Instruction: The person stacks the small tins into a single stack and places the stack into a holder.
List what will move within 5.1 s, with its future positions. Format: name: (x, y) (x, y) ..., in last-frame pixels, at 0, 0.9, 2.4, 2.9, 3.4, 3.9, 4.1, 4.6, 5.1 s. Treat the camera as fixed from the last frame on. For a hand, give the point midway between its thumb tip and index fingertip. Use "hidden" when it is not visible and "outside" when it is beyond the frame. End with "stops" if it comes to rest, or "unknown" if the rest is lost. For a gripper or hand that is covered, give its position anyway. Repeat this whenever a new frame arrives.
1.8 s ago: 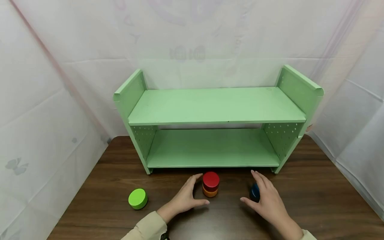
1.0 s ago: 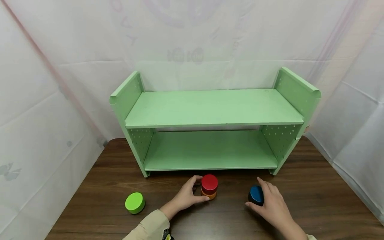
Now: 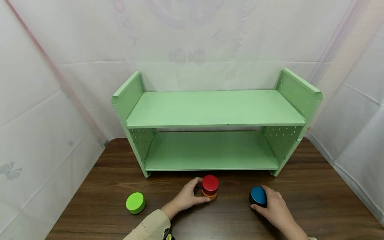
blue round tin: (257, 196) (257, 194) (246, 190) (239, 186) (232, 183) (228, 181) (224, 180) (217, 180) (214, 178)
right hand: (252, 198) (252, 195) (240, 189) (233, 187) (226, 183) (221, 180) (217, 180) (211, 180) (208, 178)

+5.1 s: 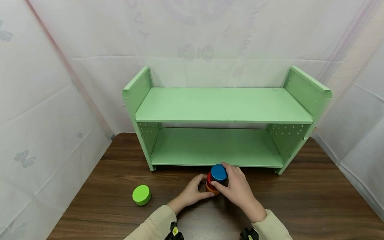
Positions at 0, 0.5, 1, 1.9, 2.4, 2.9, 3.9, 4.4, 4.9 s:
left hand: (208, 187) (208, 187) (208, 187) (208, 187) (208, 187) (208, 186) (200, 185) (195, 182) (187, 177)
right hand: (213, 174) (212, 174) (211, 175) (210, 174) (212, 174) (214, 176) (213, 181) (212, 184) (211, 185)

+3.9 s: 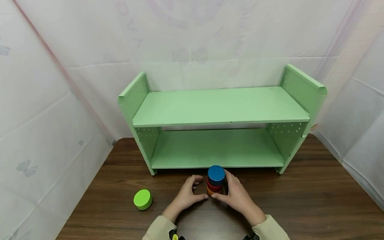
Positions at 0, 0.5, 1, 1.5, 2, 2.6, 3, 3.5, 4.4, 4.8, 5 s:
left hand: (201, 187) (196, 185) (187, 180) (171, 176) (160, 176) (151, 183) (147, 186) (147, 190) (145, 196) (147, 198) (147, 199)

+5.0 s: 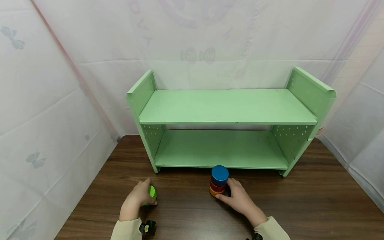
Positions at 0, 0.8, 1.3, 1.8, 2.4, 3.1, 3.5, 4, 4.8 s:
lime green round tin: (152, 193) (154, 191) (156, 189) (157, 187) (158, 187) (161, 185) stops
left hand: (150, 196) (152, 192) (153, 189) (154, 186) (155, 186) (159, 185) (160, 187) (162, 186) (164, 183)

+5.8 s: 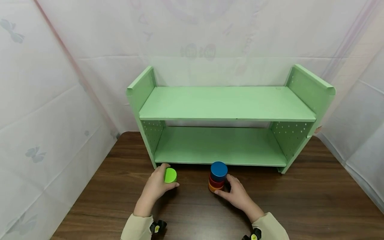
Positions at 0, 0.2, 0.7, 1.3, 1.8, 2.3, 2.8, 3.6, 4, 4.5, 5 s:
lime green round tin: (170, 176) (170, 174) (172, 173) (174, 172) (176, 172) (176, 171) (177, 170) (179, 168) (183, 169) stops
left hand: (169, 176) (168, 173) (170, 172) (173, 171) (175, 170) (175, 169) (176, 167) (179, 166) (183, 166) stops

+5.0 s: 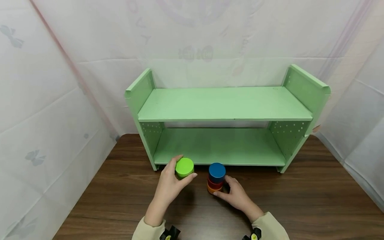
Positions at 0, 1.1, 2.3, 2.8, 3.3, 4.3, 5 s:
lime green round tin: (184, 168) (184, 166) (201, 164) (208, 165) (214, 167) (219, 164) (218, 164)
left hand: (184, 165) (183, 165) (201, 164) (207, 164) (213, 166) (217, 163) (217, 164)

